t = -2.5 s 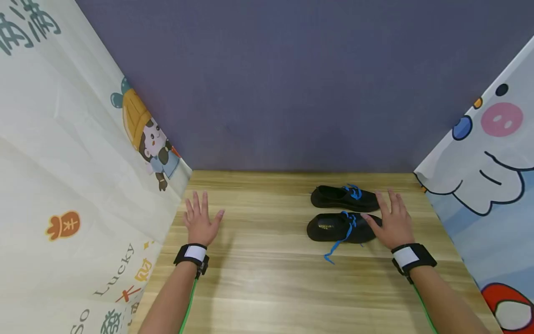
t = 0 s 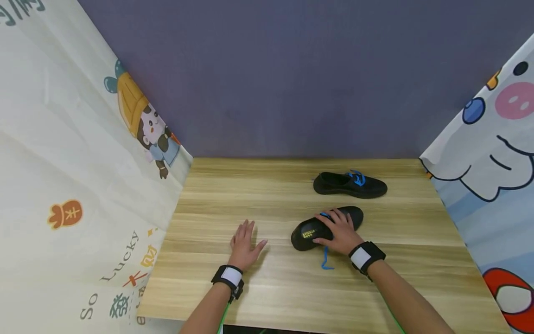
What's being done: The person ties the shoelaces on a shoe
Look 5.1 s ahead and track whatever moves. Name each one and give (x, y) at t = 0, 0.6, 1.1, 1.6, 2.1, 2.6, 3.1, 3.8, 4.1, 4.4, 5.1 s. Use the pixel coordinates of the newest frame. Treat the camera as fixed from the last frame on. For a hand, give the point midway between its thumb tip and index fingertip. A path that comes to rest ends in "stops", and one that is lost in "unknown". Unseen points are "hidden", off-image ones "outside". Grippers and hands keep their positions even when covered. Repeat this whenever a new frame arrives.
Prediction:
black leather shoe: (327, 228) (310, 243) (306, 248) (304, 249) (302, 246) (305, 245) (305, 245) (304, 244) (305, 245) (304, 244) (303, 248)
blue shoelace: (325, 218) (307, 232) (305, 238) (306, 238) (306, 238) (306, 238) (306, 238) (304, 234) (304, 234) (304, 233) (301, 237)
left hand: (262, 233) (287, 240) (289, 246) (289, 251) (291, 255) (299, 259) (294, 251) (296, 241) stops
right hand: (318, 229) (302, 248) (300, 253) (310, 247) (313, 241) (318, 238) (321, 235) (319, 240) (320, 242) (322, 244) (325, 238)

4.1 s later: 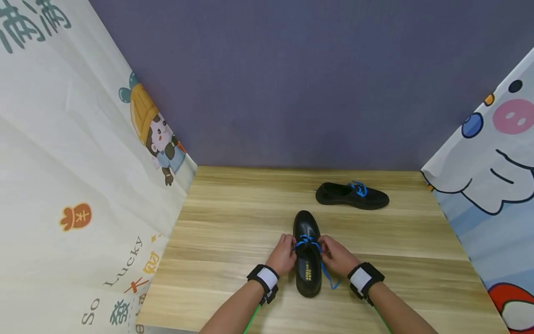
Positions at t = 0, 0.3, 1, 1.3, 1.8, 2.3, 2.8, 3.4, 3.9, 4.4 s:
black leather shoe: (307, 253) (307, 253) (305, 257) (304, 258) (303, 259) (301, 258) (301, 258) (295, 257) stops
blue shoelace: (307, 241) (307, 241) (304, 245) (304, 246) (303, 248) (299, 246) stops
left hand: (297, 250) (297, 252) (295, 249) (295, 249) (295, 248) (280, 248) (277, 251) (276, 248) (277, 247) (277, 237)
right hand: (323, 251) (325, 253) (327, 247) (326, 247) (306, 250) (311, 255) (325, 253) (326, 255) (327, 249) (327, 240)

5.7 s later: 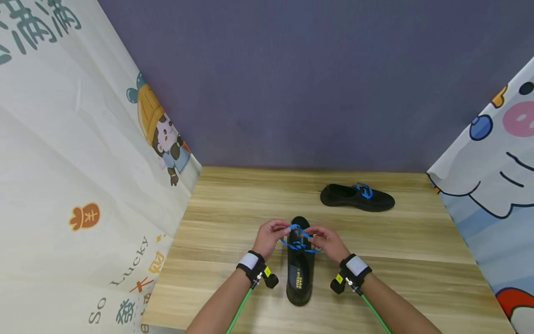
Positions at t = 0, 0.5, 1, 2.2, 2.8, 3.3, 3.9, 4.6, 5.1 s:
left hand: (292, 228) (301, 231) (303, 231) (303, 234) (304, 236) (303, 236) (300, 237) (278, 245) (263, 251)
right hand: (310, 236) (309, 225) (306, 233) (308, 238) (308, 239) (310, 242) (317, 247) (342, 251) (363, 256)

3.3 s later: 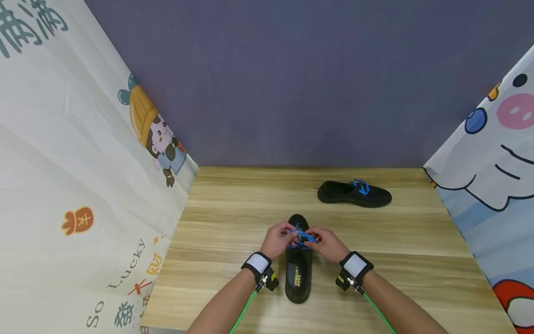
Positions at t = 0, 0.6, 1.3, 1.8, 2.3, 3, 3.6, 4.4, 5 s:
left hand: (300, 234) (297, 235) (275, 243) (261, 250) (254, 251) (276, 247) (289, 253) (288, 251) (284, 251)
right hand: (307, 240) (315, 245) (339, 248) (361, 253) (370, 256) (343, 247) (314, 257) (320, 252) (323, 253)

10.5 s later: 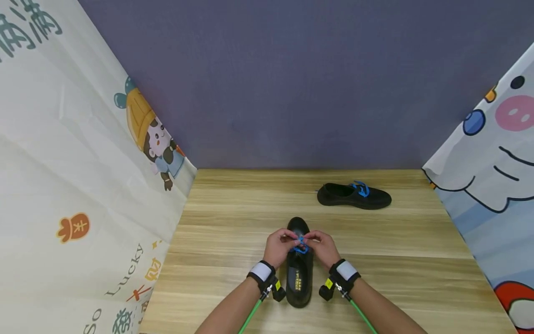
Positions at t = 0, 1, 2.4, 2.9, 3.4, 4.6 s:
left hand: (301, 241) (303, 242) (303, 240) (293, 245) stops
right hand: (306, 240) (305, 245) (308, 249) (305, 259) (306, 263) (303, 265)

